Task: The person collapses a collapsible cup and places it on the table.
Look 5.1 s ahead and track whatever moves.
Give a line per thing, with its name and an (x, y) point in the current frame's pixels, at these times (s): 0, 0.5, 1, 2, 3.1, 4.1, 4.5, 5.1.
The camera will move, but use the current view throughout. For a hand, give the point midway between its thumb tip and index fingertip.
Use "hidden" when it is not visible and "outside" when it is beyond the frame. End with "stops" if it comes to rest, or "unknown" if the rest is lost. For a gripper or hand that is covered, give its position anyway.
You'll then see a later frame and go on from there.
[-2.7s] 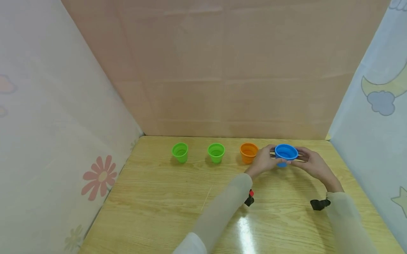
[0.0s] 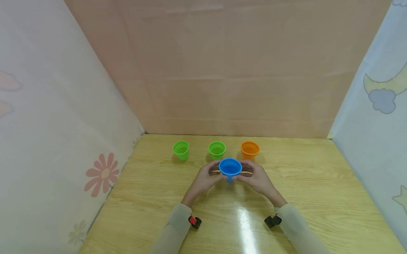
blue collapsible cup: (230, 169) (230, 169) (230, 175) (232, 178) (229, 173) stops

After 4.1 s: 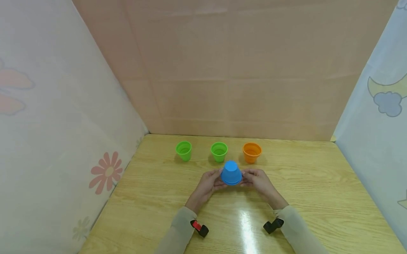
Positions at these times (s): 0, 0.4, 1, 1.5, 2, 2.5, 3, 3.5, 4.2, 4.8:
blue collapsible cup: (231, 174) (232, 174) (232, 173) (232, 177) (232, 180) stops
left hand: (228, 173) (229, 175) (228, 173) (231, 176) (232, 177) (231, 177) (232, 182) (230, 180) stops
right hand: (244, 175) (245, 173) (241, 174) (242, 179) (243, 179) (243, 179) (242, 179) (240, 183) stops

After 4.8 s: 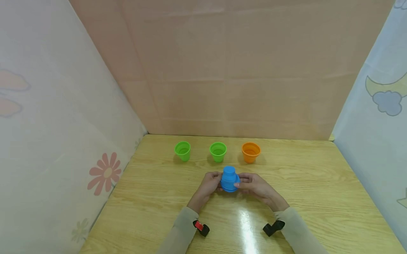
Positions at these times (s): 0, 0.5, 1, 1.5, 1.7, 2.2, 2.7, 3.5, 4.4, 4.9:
left hand: (228, 178) (228, 178) (229, 178) (230, 181) (231, 181) (231, 180) (230, 180) (231, 182) stops

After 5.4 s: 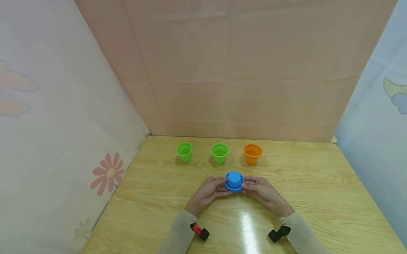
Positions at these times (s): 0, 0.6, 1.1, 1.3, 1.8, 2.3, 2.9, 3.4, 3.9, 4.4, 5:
blue collapsible cup: (234, 181) (235, 183) (236, 185) (236, 186) (236, 189) (237, 189) (238, 190) (239, 188) (237, 189) (235, 185) (235, 184)

